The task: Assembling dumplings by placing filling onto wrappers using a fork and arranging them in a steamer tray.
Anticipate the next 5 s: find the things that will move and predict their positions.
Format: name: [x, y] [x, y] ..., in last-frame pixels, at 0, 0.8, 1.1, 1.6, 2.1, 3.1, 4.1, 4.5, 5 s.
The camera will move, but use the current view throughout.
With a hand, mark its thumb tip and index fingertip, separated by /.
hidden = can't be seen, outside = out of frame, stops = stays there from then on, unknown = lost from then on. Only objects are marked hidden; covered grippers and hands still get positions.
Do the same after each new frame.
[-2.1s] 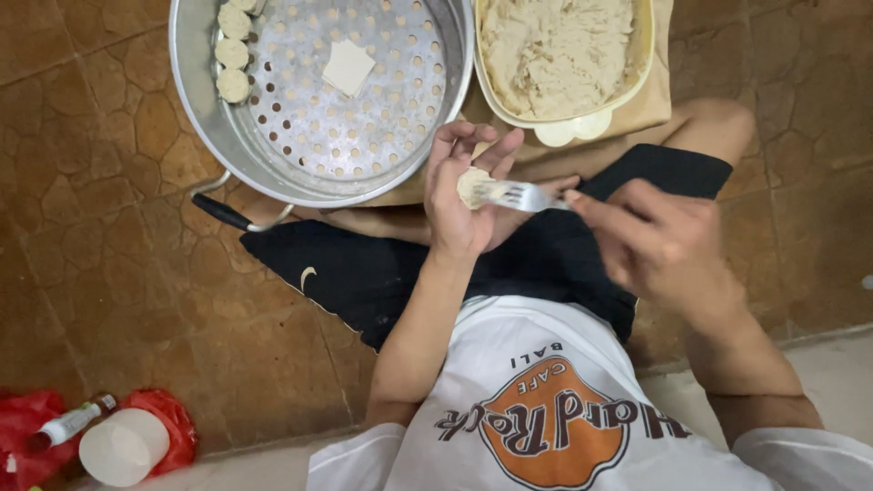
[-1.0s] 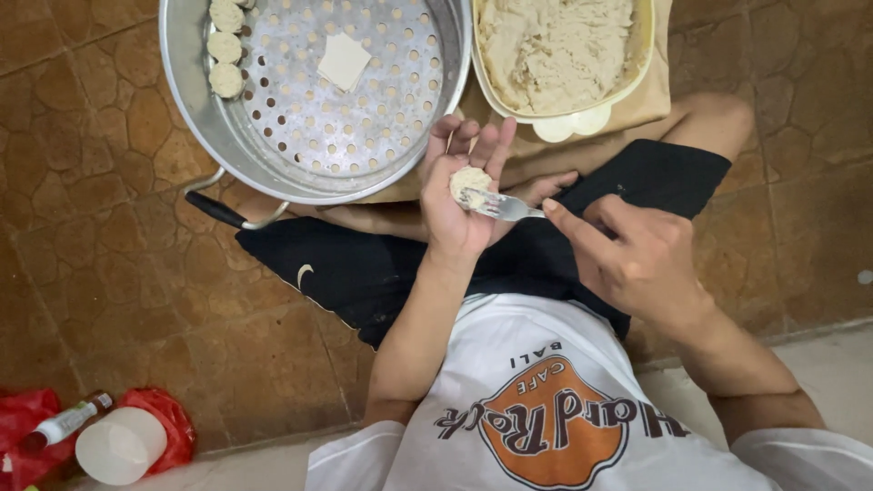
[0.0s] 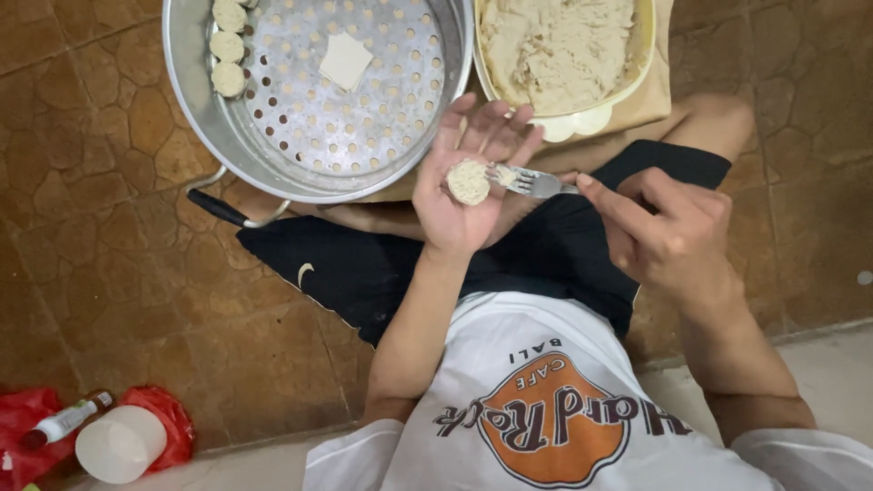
metal fork: [569, 188] [555, 200] [566, 198] [565, 194] [556, 204] [559, 197] [563, 193] [631, 82] [623, 70]
round filled dumpling: [468, 181] [469, 186] [464, 184] [472, 180] [477, 183] [471, 179] [472, 180] [457, 176] [435, 173]
left hand: [451, 144]/[472, 97] [467, 149]/[456, 116] [460, 156]/[454, 121] [475, 145]/[475, 101] [475, 151]/[462, 119] [471, 146]/[468, 107] [469, 151]/[461, 114] [447, 138]/[451, 99] [415, 133]/[424, 96]
right hand: [618, 192]/[582, 176] [605, 218]/[568, 191] [612, 215]/[579, 189] [612, 198]/[578, 180] [595, 221]/[569, 194] [604, 212]/[573, 185] [595, 206]/[579, 202] [656, 94]/[647, 71] [623, 69]/[642, 28]

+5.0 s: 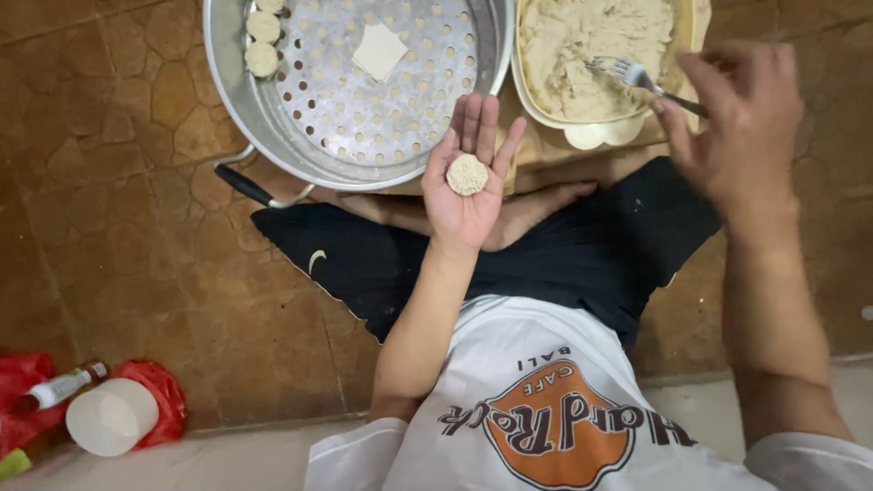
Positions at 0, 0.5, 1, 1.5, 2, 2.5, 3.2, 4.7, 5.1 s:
metal fork: [660, 91] [674, 101] [674, 101] [674, 101] [674, 101] hidden hidden [655, 101] [709, 59]
round filled dumpling: [467, 175] [431, 166] [306, 74] [282, 58] [280, 61] [290, 98] stops
square dumpling wrapper: [379, 50] [379, 50] [379, 50] [379, 50] [379, 50] [376, 45] [372, 38] [539, 122] [543, 126]
left hand: [451, 133]/[464, 98] [397, 129]/[434, 83] [413, 173]/[425, 153] [424, 164]/[441, 141] [428, 164]/[444, 139] [422, 163]/[435, 137] [422, 161]/[433, 134] [523, 112]/[537, 81] [528, 116]/[544, 86]
right hand: [660, 90]/[683, 53] [438, 196]/[415, 148] [335, 90]/[299, 62] [311, 69]/[277, 34] [308, 79]/[293, 40] [376, 51]/[371, 28] [405, 29]/[401, 28] [671, 122]/[659, 97] [736, 57]/[741, 57]

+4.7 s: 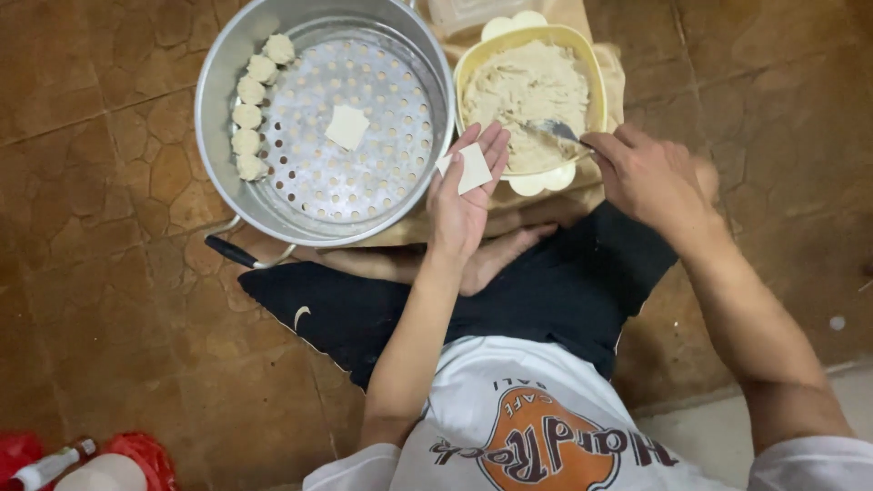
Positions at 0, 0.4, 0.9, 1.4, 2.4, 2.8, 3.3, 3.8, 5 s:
metal fork: [581, 140] [623, 102] [619, 55] [627, 63] [622, 64] [642, 51] [629, 67] [625, 68] [633, 65]
square dumpling wrapper: [467, 168] [471, 171] [473, 173] [483, 174] stops
left hand: [463, 156]/[478, 127] [468, 159]/[484, 131] [469, 161]/[487, 136] [480, 162]/[500, 138] stops
right hand: [603, 157]/[591, 136] [651, 98]/[656, 98] [632, 41]/[659, 42] [648, 57]/[661, 66] [635, 61]/[649, 66] [668, 37]/[687, 38] [652, 53]/[665, 54] [645, 67]/[648, 67] [640, 68]/[645, 73]

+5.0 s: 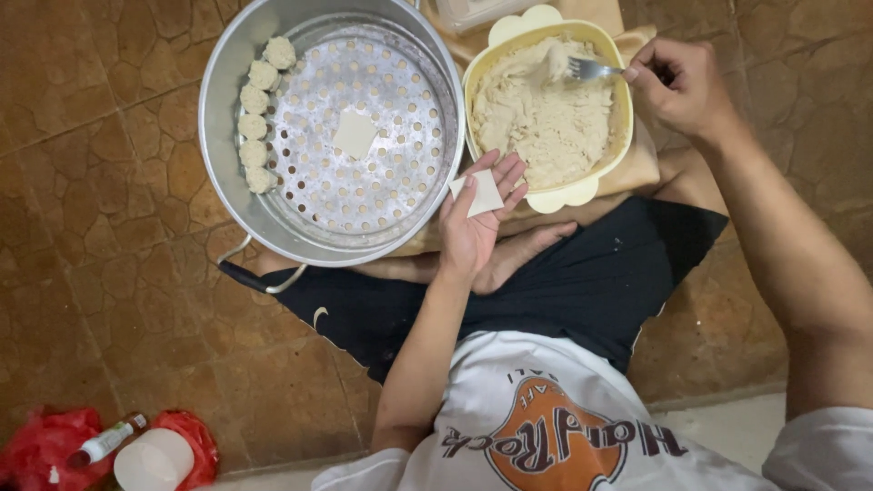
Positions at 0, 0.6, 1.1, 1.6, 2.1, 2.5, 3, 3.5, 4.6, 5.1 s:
metal fork: [621, 71] [642, 82] [590, 171] [564, 186] [554, 185] [562, 183] [574, 185] [572, 185] [583, 184] [580, 196]
square dumpling wrapper: [477, 192] [485, 193] [489, 198] [480, 196] [475, 203] [467, 204] [483, 205] [479, 201] [488, 193] [492, 207]
left hand: [475, 179]/[495, 154] [479, 182]/[500, 152] [476, 191]/[495, 148] [463, 188]/[493, 136] [459, 197]/[482, 146] [452, 202]/[470, 154] [457, 193]/[501, 168] [471, 194]/[500, 159] [478, 196]/[505, 168] [477, 206]/[511, 191]
right hand: [628, 73]/[633, 78] [654, 82]/[658, 88] [610, 162]/[605, 170] [601, 189]/[586, 189] [605, 187]/[574, 180] [601, 175]/[580, 175] [617, 169]/[593, 171] [615, 167]/[598, 174] [623, 161]/[637, 190] [627, 179]/[619, 188]

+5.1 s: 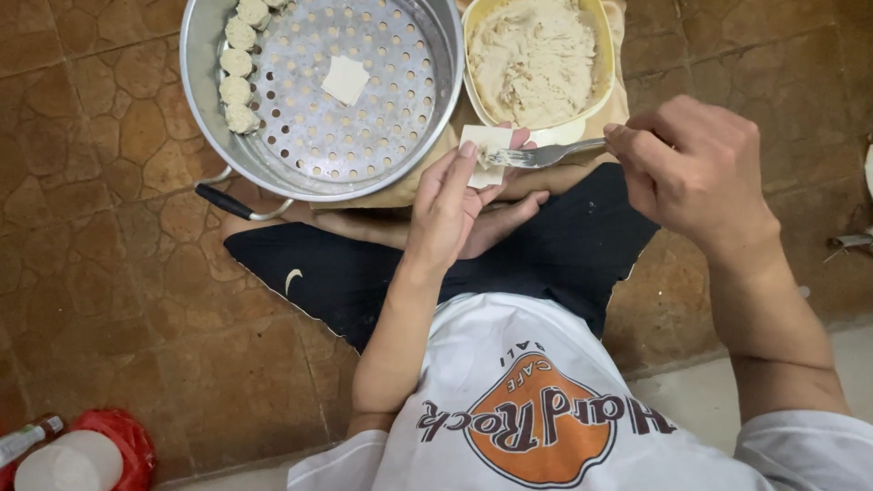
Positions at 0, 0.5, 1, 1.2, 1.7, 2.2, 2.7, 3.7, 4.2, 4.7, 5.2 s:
square dumpling wrapper: [484, 154] [483, 159] [488, 157] [486, 156] [466, 147] [483, 152] [471, 164] [469, 163] [485, 155] [481, 148] [476, 150]
left hand: [470, 152]/[505, 140] [472, 156]/[505, 148] [495, 170]/[514, 152] [479, 161]/[510, 146] [460, 154]/[482, 118] [465, 152]/[502, 118] [470, 154]/[499, 113] [466, 155]/[482, 102] [476, 149]/[502, 112] [472, 148]/[498, 101] [451, 141]/[501, 103]
right hand: [623, 128]/[616, 136] [629, 116]/[621, 127] [627, 115]/[613, 117] [626, 110]/[625, 121] [608, 127]/[603, 141] [634, 130]/[599, 130] [607, 147]/[586, 146] [631, 149]/[605, 143] [639, 153]/[613, 141] [634, 140]/[613, 139] [612, 149]/[591, 149]

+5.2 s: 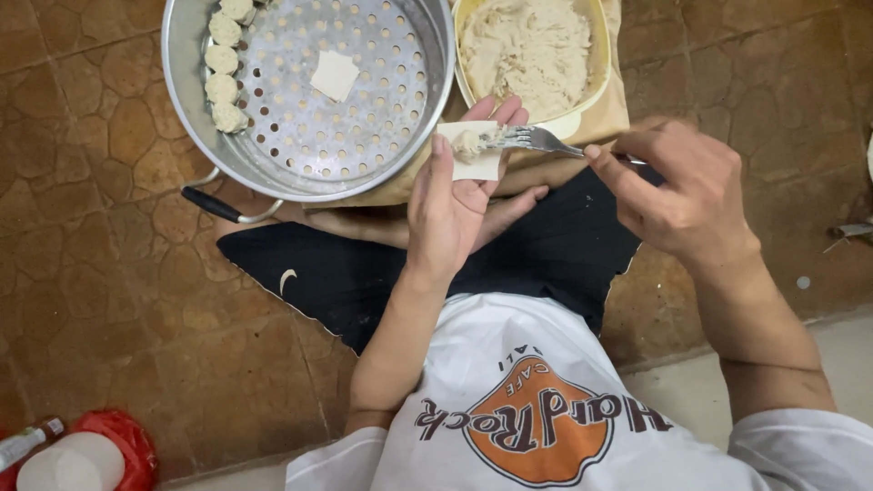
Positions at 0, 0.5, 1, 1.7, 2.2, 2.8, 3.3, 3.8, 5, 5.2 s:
metal fork: [573, 151] [576, 148] [569, 153] [569, 168] [639, 90] [632, 63] [620, 69] [608, 71] [552, 142] [542, 143]
left hand: [442, 140]/[492, 99] [468, 155]/[487, 100] [461, 147]/[489, 106] [459, 151]/[483, 105] [456, 146]/[483, 111] [467, 129]/[496, 105] [466, 127]/[491, 102] [465, 126]/[489, 102] [459, 132]/[487, 97] [455, 138]/[479, 98]
right hand: [607, 145]/[585, 146] [625, 148]/[600, 141] [617, 144]/[610, 145] [618, 161]/[574, 143] [664, 102]/[662, 90] [669, 57]/[679, 67] [641, 51]/[652, 59] [626, 73]/[627, 65] [600, 157]/[567, 141] [593, 160]/[559, 144]

